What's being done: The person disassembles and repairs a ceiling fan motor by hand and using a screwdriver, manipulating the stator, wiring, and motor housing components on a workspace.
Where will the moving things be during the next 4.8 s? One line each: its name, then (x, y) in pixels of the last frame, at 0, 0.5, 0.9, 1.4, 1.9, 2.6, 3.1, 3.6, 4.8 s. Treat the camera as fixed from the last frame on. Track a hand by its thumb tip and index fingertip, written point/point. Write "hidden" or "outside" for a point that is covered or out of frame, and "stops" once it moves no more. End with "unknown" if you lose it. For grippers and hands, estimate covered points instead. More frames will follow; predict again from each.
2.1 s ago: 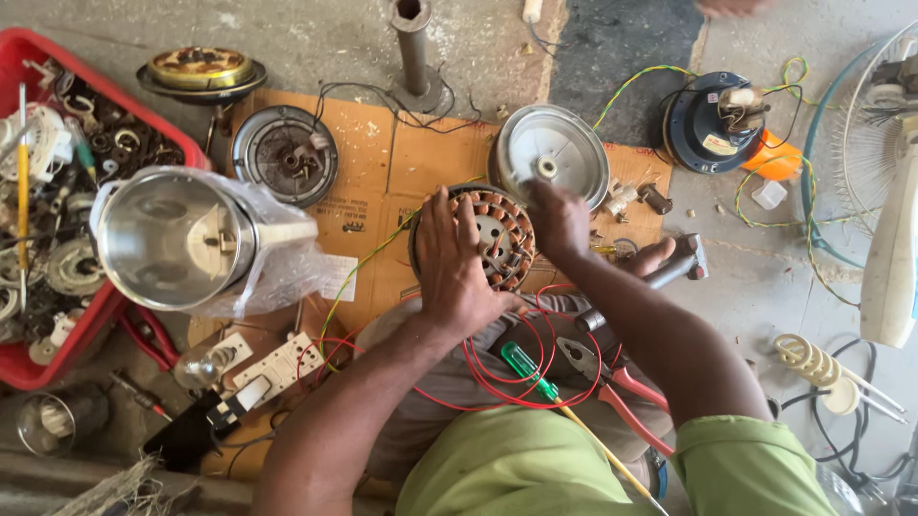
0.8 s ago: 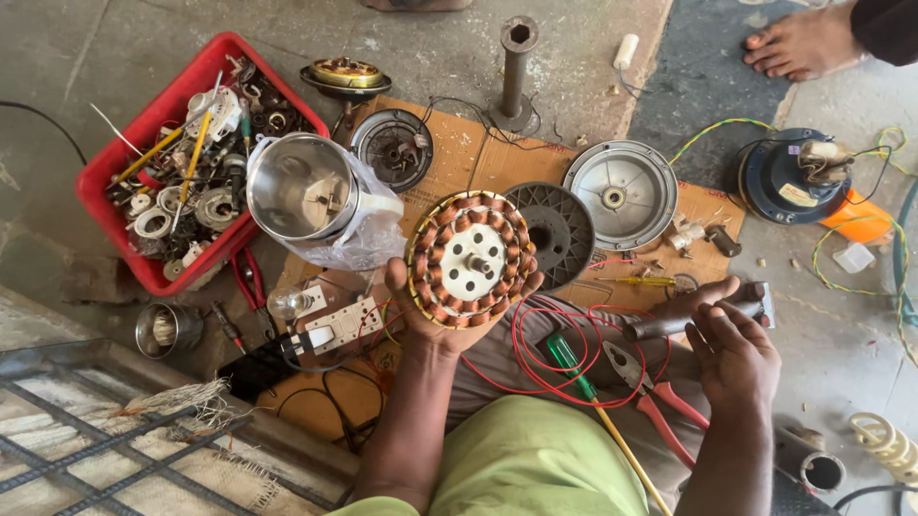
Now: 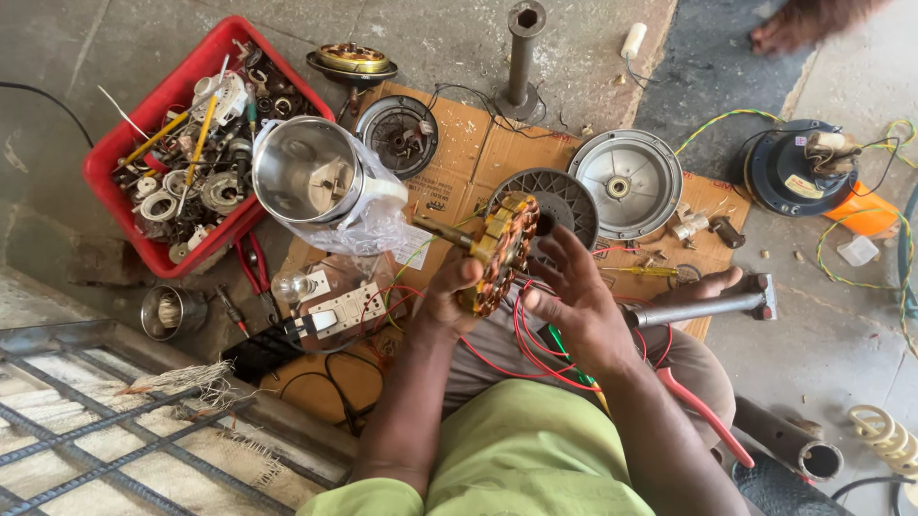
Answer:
copper-wound fan stator with shaft: (501, 254) (508, 250) (501, 247) (499, 245) (499, 248) (495, 254) (507, 248) (519, 270) (523, 255)
small yellow-handled screwdriver: (645, 271) (645, 271) (645, 271) (645, 271) (645, 271) (645, 271) (645, 271) (645, 271) (669, 271)
left hand: (471, 267)/(513, 216) (483, 240)/(523, 232) (469, 221)/(517, 215) (452, 211)/(517, 208) (439, 213)/(518, 207) (422, 214)/(514, 204) (447, 216)/(525, 206) (452, 220)/(549, 230) (495, 214)/(539, 236)
right hand: (527, 296)/(556, 224) (514, 310)/(537, 233) (512, 309)/(528, 239) (521, 309)/(531, 247) (532, 314)/(537, 253) (547, 315)/(553, 260) (740, 310)/(759, 323) (673, 280)/(681, 275) (678, 277)/(683, 267)

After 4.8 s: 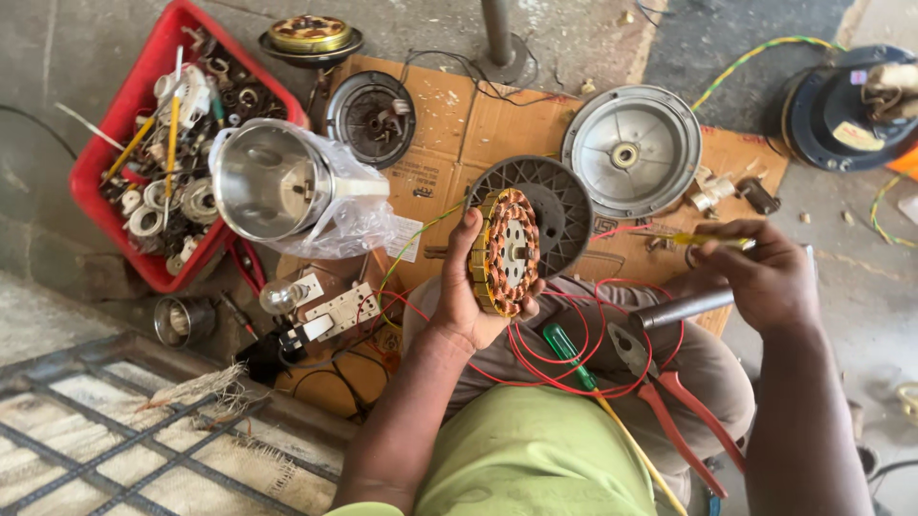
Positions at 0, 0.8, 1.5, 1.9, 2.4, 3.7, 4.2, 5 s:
copper-wound fan stator with shaft: (505, 254) (544, 254) (553, 259) (551, 261) (537, 256) (544, 245) stops
small yellow-handled screwdriver: (700, 239) (630, 290) (638, 299) (623, 297) (680, 240) (648, 264) (649, 271) (651, 279)
left hand: (464, 213)/(526, 226) (563, 273)/(559, 239) (544, 258)/(532, 213) (552, 266)/(556, 233) (511, 228)/(552, 232) (520, 218)/(561, 218) (528, 225)/(562, 221) (529, 234)/(562, 225)
right hand: (712, 244)/(719, 231) (584, 302)/(578, 227) (588, 318)/(570, 236) (566, 313)/(580, 236) (686, 239)/(658, 222) (588, 242)/(606, 239) (587, 246)/(607, 245) (583, 246)/(600, 247)

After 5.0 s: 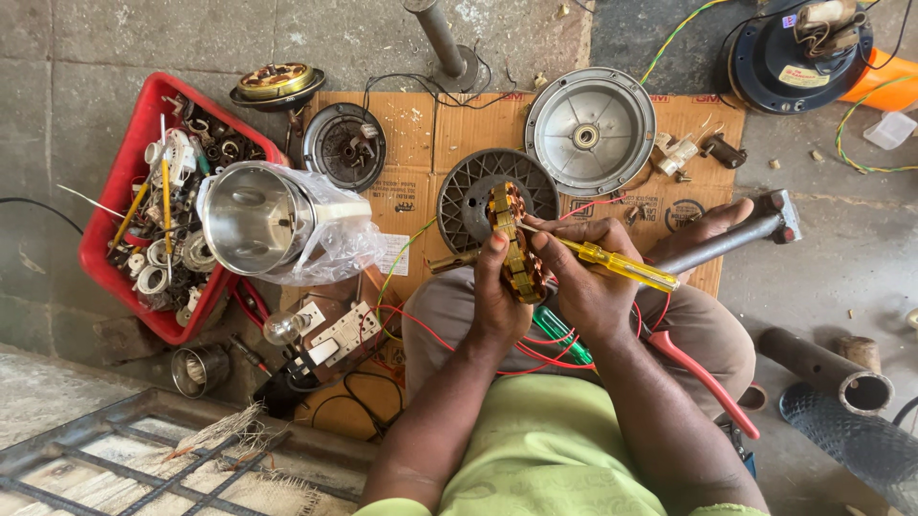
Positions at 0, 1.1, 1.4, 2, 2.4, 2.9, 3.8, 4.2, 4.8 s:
small yellow-handled screwdriver: (605, 258) (597, 251) (597, 251) (597, 243) (598, 237) (608, 216) (599, 252) stops
right hand: (543, 239)/(561, 236) (541, 233)/(556, 230) (546, 233)/(560, 230) (550, 227)/(568, 226) (550, 218)/(564, 219) (562, 198)/(575, 196) (537, 246)/(555, 241) stops

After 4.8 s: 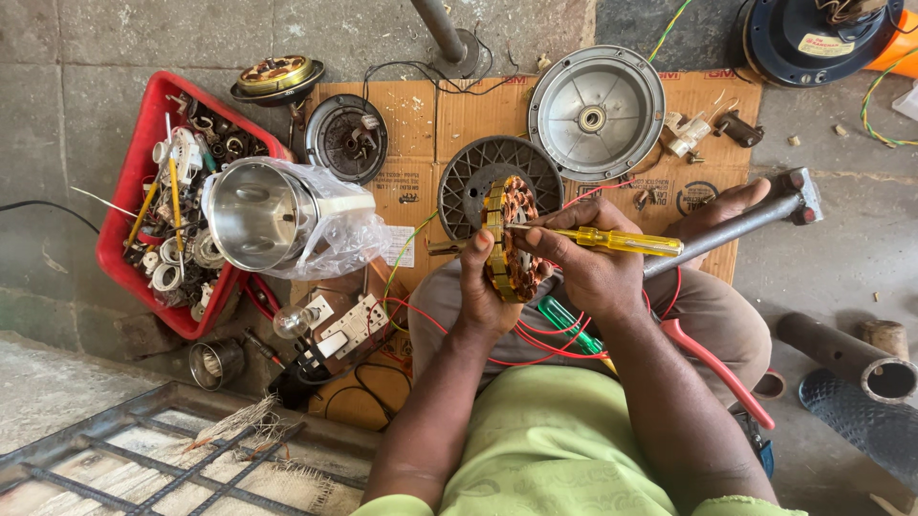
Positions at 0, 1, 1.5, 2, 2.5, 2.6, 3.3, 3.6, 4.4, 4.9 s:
small yellow-handled screwdriver: (600, 238) (597, 219) (597, 222) (595, 227) (598, 224) (599, 224) (587, 208) (586, 203) stops
left hand: (477, 233)/(523, 222) (476, 229)/(524, 212) (477, 228)/(526, 213) (477, 227)/(527, 215) (479, 228)/(526, 216) (478, 228)/(526, 214) (467, 213)/(526, 204) (467, 211)/(525, 206) (472, 211)/(529, 206) (476, 216)/(531, 210)
right hand: (537, 235)/(552, 227) (539, 227)/(540, 221) (532, 234)/(527, 223) (532, 239)/(543, 227) (545, 227)/(560, 223) (545, 225)/(560, 221) (528, 218)/(527, 209) (524, 221)/(526, 211) (539, 215)/(551, 202) (539, 219)/(549, 206)

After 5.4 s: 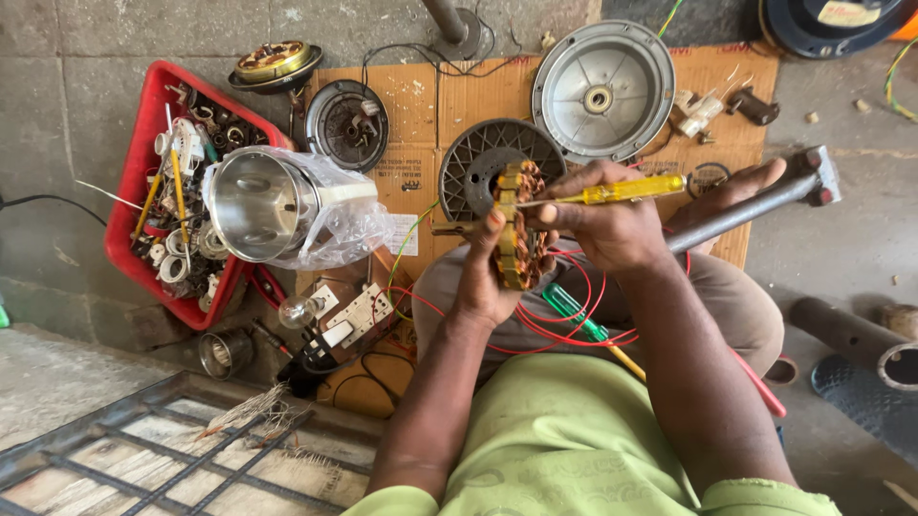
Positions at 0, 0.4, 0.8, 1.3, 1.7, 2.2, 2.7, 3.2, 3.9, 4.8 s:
copper-wound fan stator with shaft: (519, 225) (532, 223) (528, 209) (545, 216) (548, 227) (552, 235) (550, 235) (536, 220) (518, 246) (533, 249)
small yellow-handled screwdriver: (605, 192) (638, 199) (645, 192) hidden hidden hidden hidden (650, 191) (607, 252) (603, 250)
left hand: (491, 218)/(533, 202) (566, 266)/(551, 223) (583, 252)/(502, 183) (576, 263)/(457, 208) (575, 278)/(469, 209) (580, 282)/(468, 218) (574, 289)/(478, 217) (555, 254)/(526, 211) (448, 235)/(540, 202) (449, 220)/(550, 215)
right hand: (548, 211)/(555, 199) (605, 211)/(612, 196) (625, 197)/(622, 181) (622, 206)/(579, 150) (612, 214)/(573, 165) (606, 212)/(574, 175) (590, 213)/(566, 186) (628, 198)/(621, 190) (568, 247)/(561, 226) (554, 254)/(575, 224)

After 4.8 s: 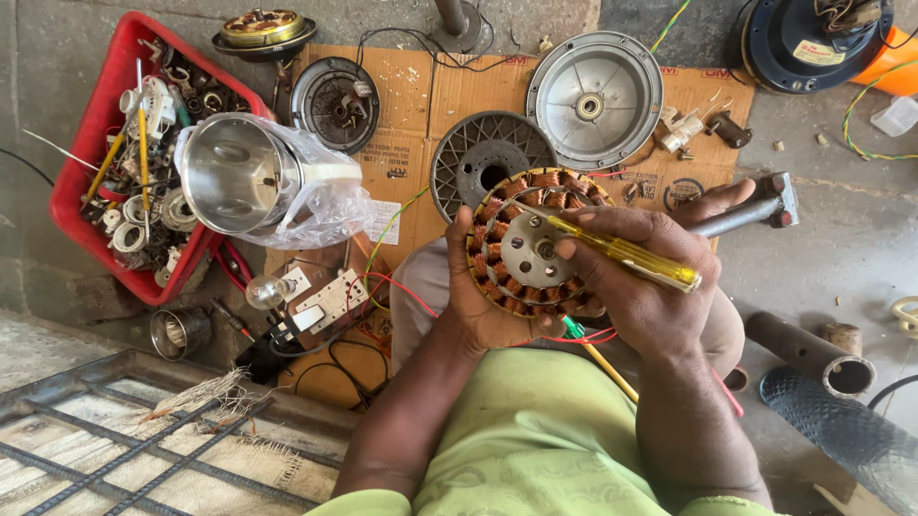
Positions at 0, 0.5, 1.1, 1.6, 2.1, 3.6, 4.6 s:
copper-wound fan stator with shaft: (538, 244) (538, 246) (538, 246) (528, 237) (515, 221) (486, 204) (508, 182)
small yellow-handled screwdriver: (614, 248) (595, 242) (595, 243) (611, 237) (636, 211) (573, 274) (618, 181)
left hand: (457, 205)/(559, 212) (462, 207)/(552, 214) (467, 209)/(555, 217) (482, 233)/(545, 200) (559, 279)/(515, 182) (500, 242)/(488, 177) (472, 305)/(449, 223)
right hand: (566, 248)/(590, 221) (550, 243)/(574, 216) (548, 243)/(572, 217) (571, 242)/(587, 214) (617, 216)/(625, 196) (485, 280)/(517, 208) (563, 212)/(553, 162)

